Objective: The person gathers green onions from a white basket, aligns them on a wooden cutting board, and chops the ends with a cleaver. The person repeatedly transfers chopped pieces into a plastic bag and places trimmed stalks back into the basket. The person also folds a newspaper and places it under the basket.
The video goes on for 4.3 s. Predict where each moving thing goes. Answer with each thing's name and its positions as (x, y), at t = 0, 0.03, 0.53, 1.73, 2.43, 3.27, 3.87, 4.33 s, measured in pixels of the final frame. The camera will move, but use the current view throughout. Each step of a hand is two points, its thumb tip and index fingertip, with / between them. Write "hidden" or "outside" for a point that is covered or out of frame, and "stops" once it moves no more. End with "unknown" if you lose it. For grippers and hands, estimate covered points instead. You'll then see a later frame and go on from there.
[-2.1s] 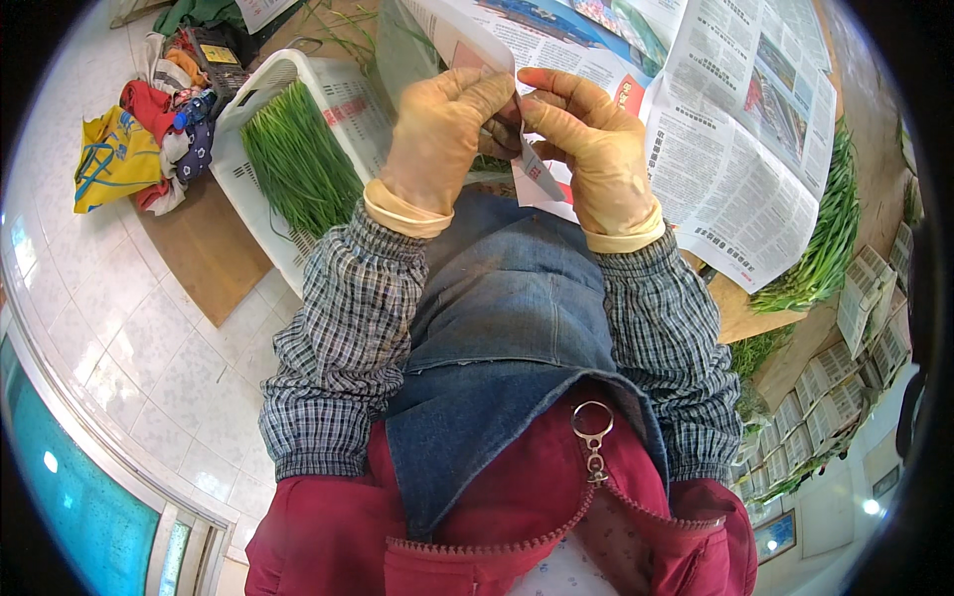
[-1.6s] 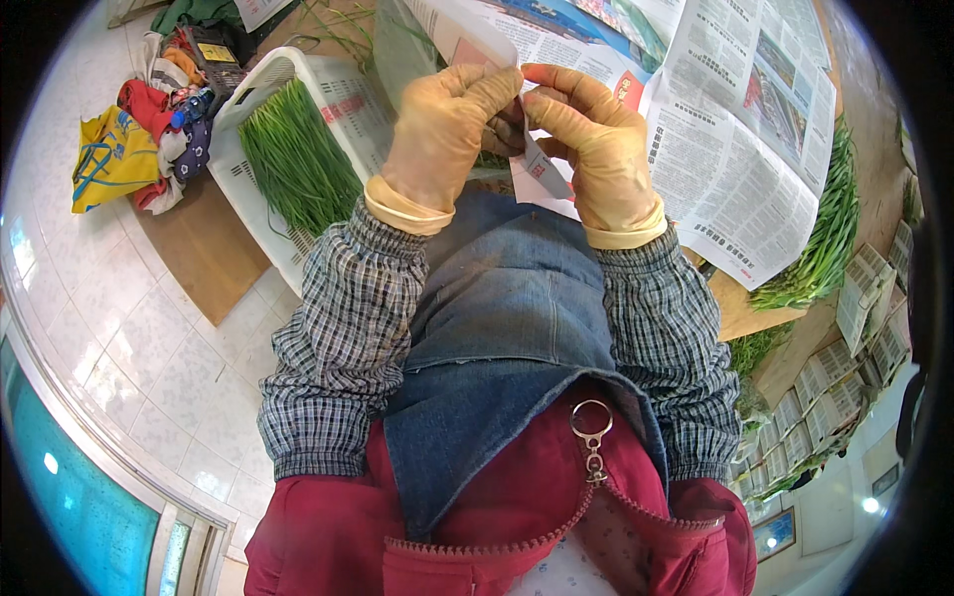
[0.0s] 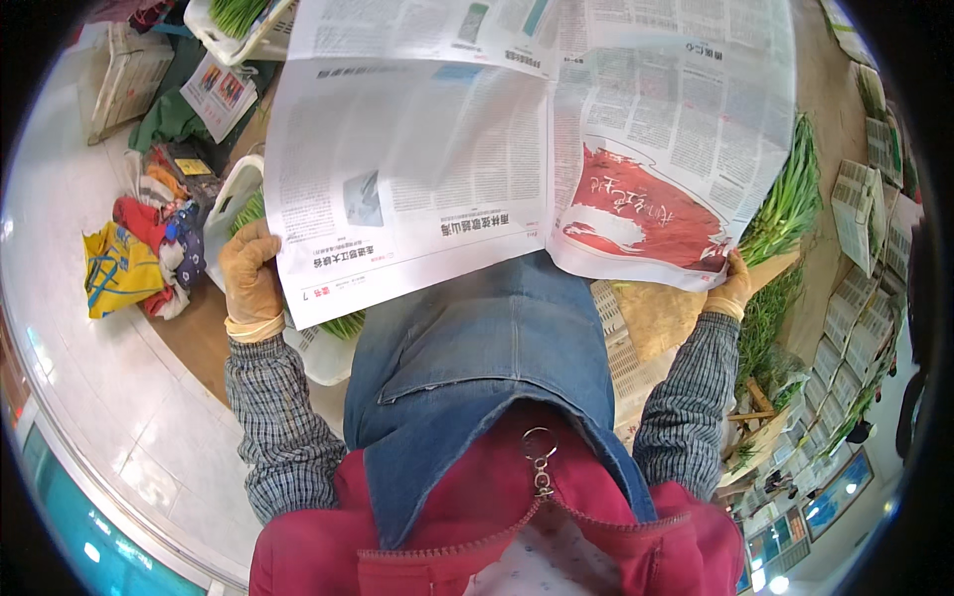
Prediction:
newspaper sheet with red masthead: (414, 127) (414, 123) (406, 119) (462, 100) (411, 28) outside (642, 149) (612, 142)
newspaper sheet with green photo: (671, 127) (672, 128) (654, 135) (726, 113) (664, 71) (824, 150) (810, 220) (793, 234)
left hand: (270, 244)/(285, 237) (268, 241)/(281, 239) (263, 241)/(272, 246) (148, 124)/(207, 35) (241, 149)/(249, 148) (793, 95)/(783, 92) (548, 117)/(528, 94) (524, 138)/(520, 123)
right hand: (735, 251)/(734, 244) (735, 253)/(733, 246) (740, 201)/(750, 192) (671, 100)/(666, 91) (573, 41)/(590, 27) unknown

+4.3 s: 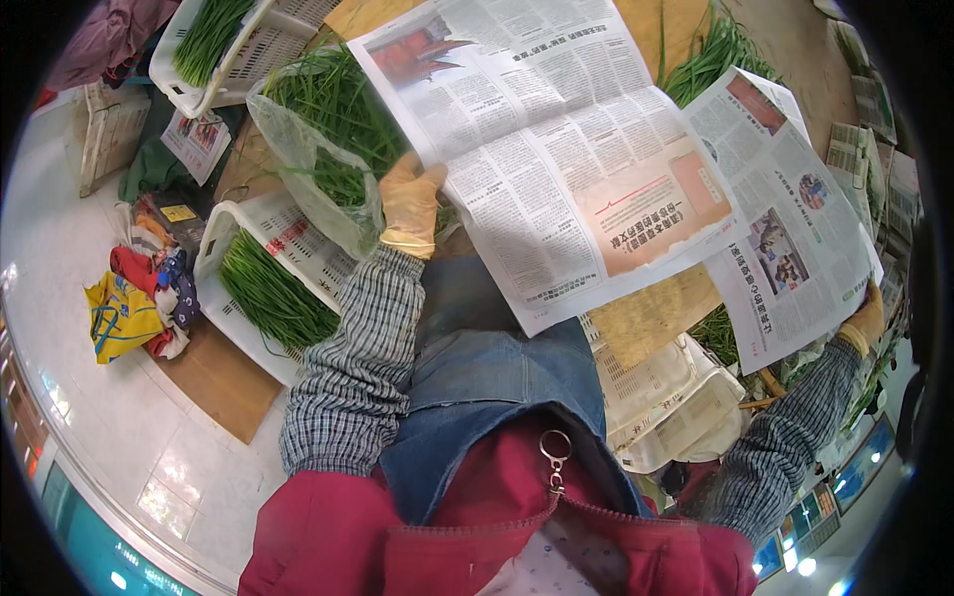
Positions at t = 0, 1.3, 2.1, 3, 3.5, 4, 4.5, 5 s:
newspaper sheet with red masthead: (544, 149) (508, 121) (477, 172) (409, 159) (212, 293) (171, 326) (302, 332) (304, 344)
newspaper sheet with green photo: (783, 216) (858, 87) (451, 12) (451, 12) (451, 12) hidden hidden hidden
left hand: (445, 163)/(443, 147) (397, 144)/(403, 145) (446, 184)/(437, 171) (408, 251)/(417, 252) (197, 345)/(194, 335) unknown

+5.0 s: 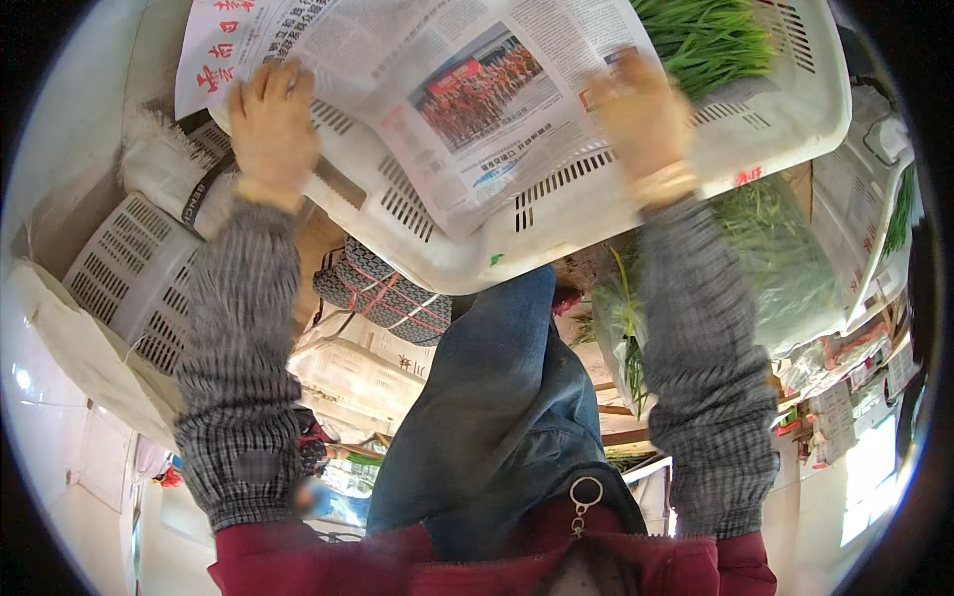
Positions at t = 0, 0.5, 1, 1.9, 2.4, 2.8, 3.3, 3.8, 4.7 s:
newspaper sheet with red masthead: (432, 60) (448, 67) (464, 76) (444, 58) (438, 49) (455, 44) (463, 42) (487, 82) (480, 27)
left hand: (300, 108)/(300, 81) (424, 152)/(429, 149) (449, 150)/(440, 142) (435, 195)/(413, 167) (485, 37)/outside outside outside (525, 9)/outside outside
right hand: (577, 104)/(594, 81) (657, 85)/(671, 85) (690, 50)/(693, 54) (546, 91)/(526, 39) (527, 86)/(508, 35) (536, 81)/(516, 31) (533, 61)/(516, 12) (602, 110)/(596, 85) (556, 13)/outside

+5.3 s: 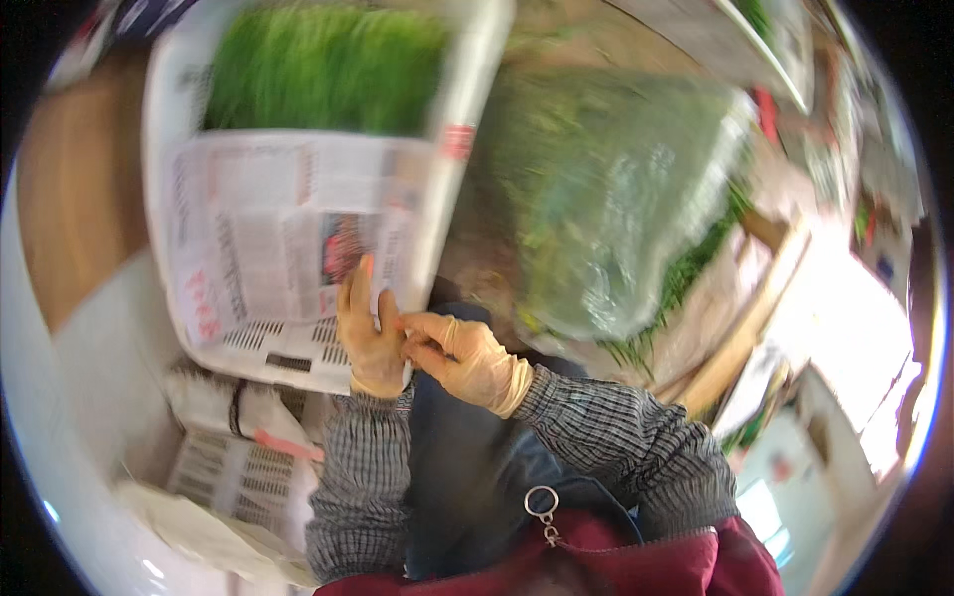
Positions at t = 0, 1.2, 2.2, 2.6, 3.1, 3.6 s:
newspaper sheet with green photo: hidden (763, 359) (786, 364) stops
left hand: (383, 293)/(369, 259) (762, 352)/(765, 339) (715, 427)/(711, 407) (720, 447)/(712, 427) (733, 453)/(722, 452) (738, 456)/(728, 451)
right hand: (417, 349)/(402, 321) (701, 412)/(701, 408) (705, 457)/(684, 453) (708, 447)/(692, 442) (723, 459)/(720, 451) (733, 459)/(731, 450)

